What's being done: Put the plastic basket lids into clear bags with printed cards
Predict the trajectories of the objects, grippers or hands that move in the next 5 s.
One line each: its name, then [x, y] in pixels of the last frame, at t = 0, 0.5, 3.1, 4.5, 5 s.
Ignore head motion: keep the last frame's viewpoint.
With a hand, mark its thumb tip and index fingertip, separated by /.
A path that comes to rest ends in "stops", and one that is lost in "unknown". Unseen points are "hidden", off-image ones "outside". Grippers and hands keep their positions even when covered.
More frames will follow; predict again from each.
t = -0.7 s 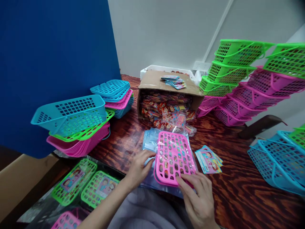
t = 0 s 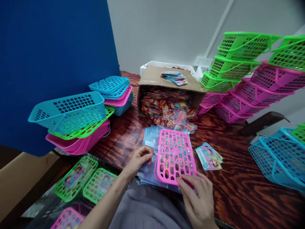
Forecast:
pink plastic basket with lid: [175, 157] [175, 154] [183, 204] [179, 158] [179, 158]
clear plastic bag: [150, 156] [150, 152] [188, 205] [178, 164] [180, 165]
left hand: [153, 154]/[151, 155] [154, 159]/[158, 155] [176, 226]/[169, 184] [150, 180]/[145, 163] [154, 188]/[151, 169]

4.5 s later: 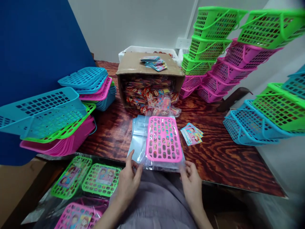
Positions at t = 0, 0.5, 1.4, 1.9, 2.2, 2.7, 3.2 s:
pink plastic basket with lid: [163, 140] [163, 140] [165, 136] [165, 136] [166, 134] stops
clear plastic bag: [163, 145] [165, 146] [165, 140] [165, 140] [166, 138] [165, 135] [167, 137]
printed cartoon card: [191, 135] [191, 135] [202, 138] [203, 151] [200, 145] [194, 159] [176, 164]
left hand: [140, 163]/[134, 151] [144, 169]/[139, 154] [161, 158]/[166, 156] [166, 165]/[170, 160] [173, 156]/[175, 147] [170, 156]/[176, 150] [161, 148]/[164, 149]
right hand: [181, 165]/[182, 163] [196, 164]/[193, 161] [210, 137]/[210, 142] [209, 158]/[210, 160] [202, 150]/[199, 147] [204, 164]/[201, 164] [184, 165]/[183, 173]

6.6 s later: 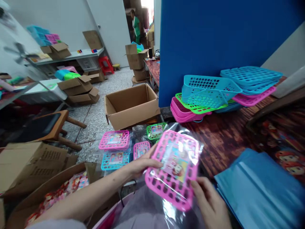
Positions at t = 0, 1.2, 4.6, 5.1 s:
pink plastic basket with lid: [173, 167] [112, 163] hidden hidden
clear plastic bag: [173, 173] [111, 168] hidden hidden
printed cartoon card: [175, 162] [116, 158] hidden hidden
left hand: [163, 168]/[163, 145] [108, 165]/[110, 164] [149, 161]/[139, 151] [147, 161]/[143, 152]
right hand: [194, 184]/[191, 183] [183, 185]/[178, 184] unknown

